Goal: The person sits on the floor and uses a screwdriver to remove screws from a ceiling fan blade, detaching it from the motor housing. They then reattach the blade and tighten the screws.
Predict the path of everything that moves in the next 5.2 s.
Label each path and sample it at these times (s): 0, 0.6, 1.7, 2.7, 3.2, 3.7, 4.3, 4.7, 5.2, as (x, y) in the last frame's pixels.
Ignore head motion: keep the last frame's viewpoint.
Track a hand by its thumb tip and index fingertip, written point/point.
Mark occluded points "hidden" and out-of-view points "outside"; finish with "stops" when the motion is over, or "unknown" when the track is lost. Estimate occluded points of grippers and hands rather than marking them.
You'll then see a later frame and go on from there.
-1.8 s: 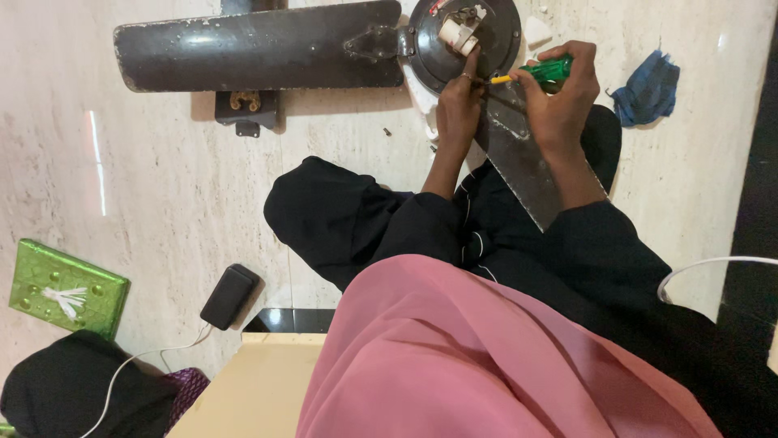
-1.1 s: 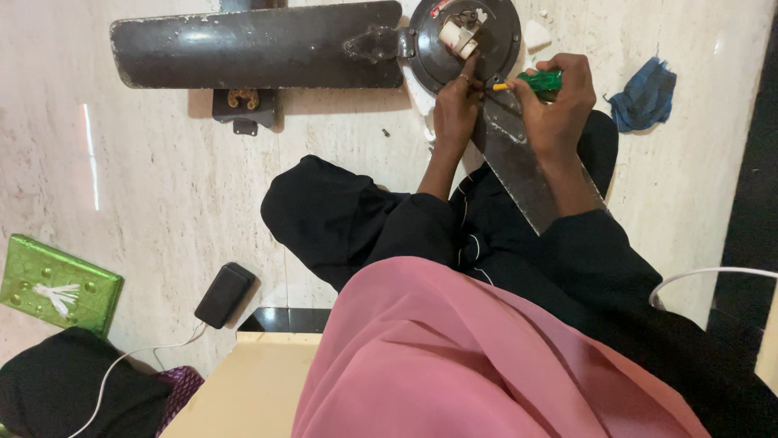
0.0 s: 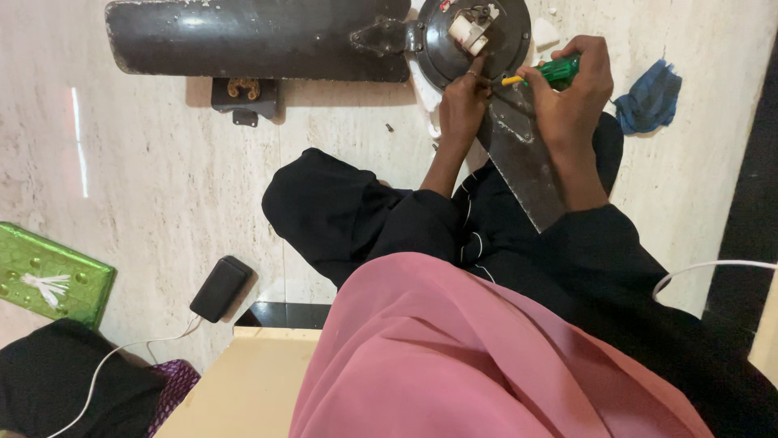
left hand: (486, 93)/(481, 54) (487, 93)/(483, 53) (533, 100)/(531, 54) (528, 82)/(530, 44) (524, 73)/(525, 24) (536, 80)/(535, 18) (526, 80)/(519, 15) (527, 85)/(520, 24) (525, 88)/(506, 17)
right hand: (519, 71)/(561, 58) (521, 60)/(551, 36) (524, 81)/(540, 62) (537, 65)/(535, 42) (542, 72)/(541, 47) (516, 78)/(547, 40) (523, 69)/(547, 49) (531, 68)/(548, 51) (523, 79)/(536, 54)

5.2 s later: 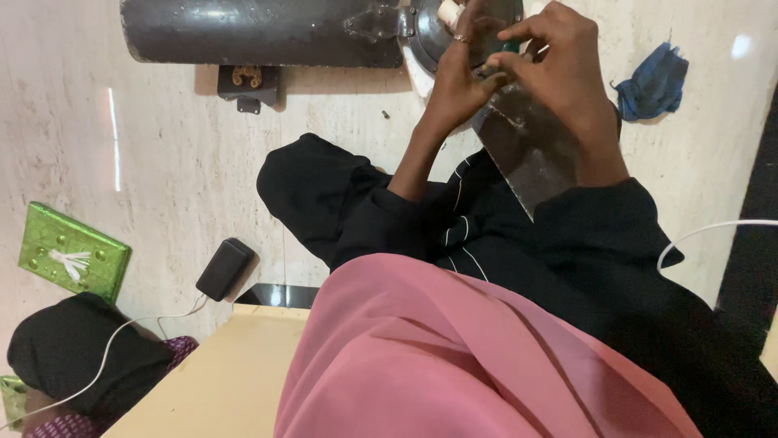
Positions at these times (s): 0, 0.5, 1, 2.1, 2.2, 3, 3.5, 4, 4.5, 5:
green and yellow screwdriver: (506, 51) (500, 57) (496, 57) (496, 61) (504, 60) (519, 59) (511, 58) (531, 54) (525, 64) (517, 63)
left hand: (504, 74)/(475, 0) (503, 70)/(470, 0) (508, 63)/(497, 15) (495, 71)/outside (506, 82)/outside (519, 82)/outside (465, 106)/(458, 48) (495, 144)/(466, 98) (496, 167)/(496, 121) (499, 166)/(496, 119)
right hand: (492, 63)/(506, 37) (500, 59)/(503, 40) (512, 60)/(504, 42) (493, 74)/(489, 49) (493, 70)/(503, 45) (496, 62)/(530, 42) (499, 63)/(509, 33) (525, 53)/(544, 34) (519, 69)/(539, 42) (509, 65)/(529, 44)

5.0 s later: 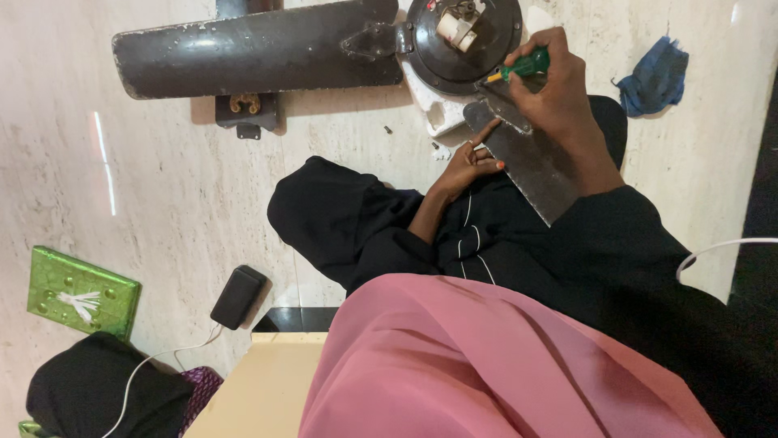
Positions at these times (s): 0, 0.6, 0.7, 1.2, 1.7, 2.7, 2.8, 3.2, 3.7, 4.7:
green and yellow screwdriver: (517, 69) (524, 60) (523, 62) (522, 61) (516, 60) (504, 69) (508, 64) (508, 63) (496, 57) hidden
left hand: (502, 169)/(496, 121) (503, 171)/(499, 121) (502, 169)/(497, 122) (499, 165)/(496, 121) (499, 167)/(498, 120) (502, 77)/(495, 58) (508, 78)/(504, 47) (504, 77)/(500, 42) (503, 67)/(493, 44) (519, 68)/(508, 47)
right hand: (508, 71)/(528, 50) (518, 62)/(542, 40) (518, 62)/(540, 41) (520, 62)/(539, 41) (510, 64)/(528, 39) (517, 73)/(506, 65) (514, 74)/(506, 61) (488, 80)/(513, 56) (517, 54)/(516, 49) (479, 74)/(474, 68)

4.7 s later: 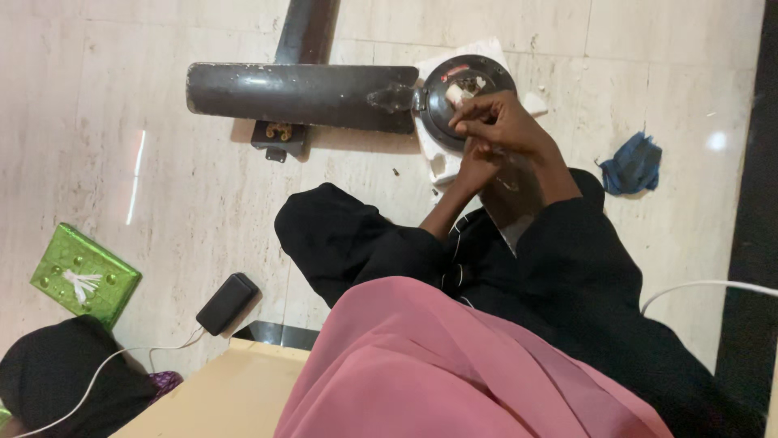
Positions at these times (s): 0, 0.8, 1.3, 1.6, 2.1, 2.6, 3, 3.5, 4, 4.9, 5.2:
green and yellow screwdriver: hidden hidden hidden hidden (479, 126) (474, 115) (480, 110) (492, 112) (523, 156) stops
dark fan blade with chipped edges: (514, 207) (514, 207) (514, 207) (514, 207) (514, 207) (514, 207) (514, 207) (514, 207) (487, 227) (494, 215) (490, 210)
small dark screw: (395, 172) (395, 172) (395, 172) (395, 172) hidden hidden hidden (407, 132) (450, 163) (484, 126) (478, 125)
left hand: (496, 140)/(489, 123) (497, 126)/(492, 122) (506, 128)/(504, 117) (483, 154)/(474, 107) (393, 156)/(364, 139) (409, 151)/(382, 131) (393, 155)/(392, 146) (411, 133)/(409, 128) (452, 163)/(452, 156) (486, 191)/(494, 193) (487, 191)/(492, 193)
right hand: (460, 130)/(458, 127) (493, 89)/(481, 99) (511, 80)/(497, 90) (490, 85)/(484, 100) (498, 75)/(492, 95) (497, 64)/(490, 83) (508, 56)/(500, 76) (505, 61)/(500, 82) (457, 171)/(458, 160) (492, 128)/(493, 124) (484, 126)/(489, 121)

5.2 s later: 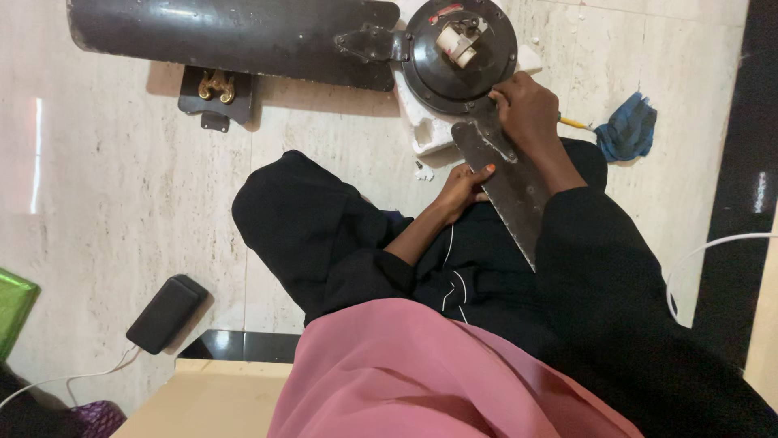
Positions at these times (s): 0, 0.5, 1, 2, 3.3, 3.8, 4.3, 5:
left hand: (490, 167)/(494, 169) (490, 166)/(495, 166) (490, 165)/(495, 167) (488, 174)/(483, 167) (487, 177)/(481, 170) (482, 172)/(480, 161) (485, 174)/(480, 169) (486, 173)/(477, 171)
right hand: (492, 95)/(496, 91) (495, 99)/(495, 97) (496, 96)/(497, 95) (500, 103)/(497, 93) (511, 97)/(517, 82) (498, 101)/(493, 97) (500, 105)/(498, 103) (498, 104)/(499, 105)

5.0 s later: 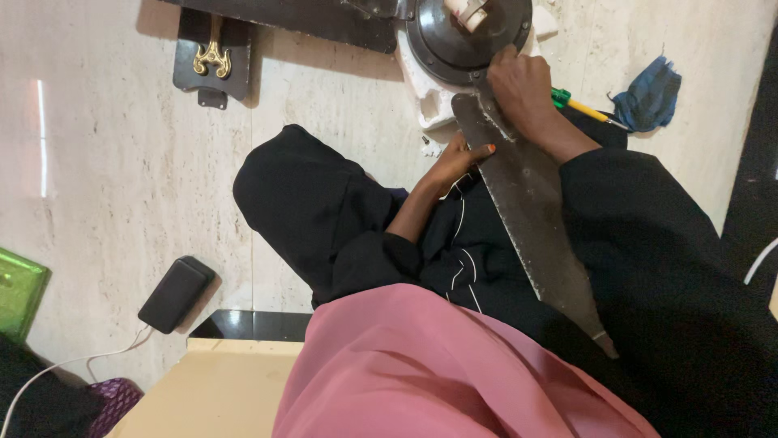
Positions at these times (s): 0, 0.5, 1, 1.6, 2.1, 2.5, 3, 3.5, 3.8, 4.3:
right hand: (508, 71)/(509, 72) (501, 64)/(501, 57) (515, 67)/(515, 67) (503, 66)/(510, 67) (507, 68)/(512, 67) (505, 69)/(511, 66) (510, 64)/(504, 58) (500, 62)/(509, 62) (500, 59)/(515, 55) (504, 67)/(508, 63)

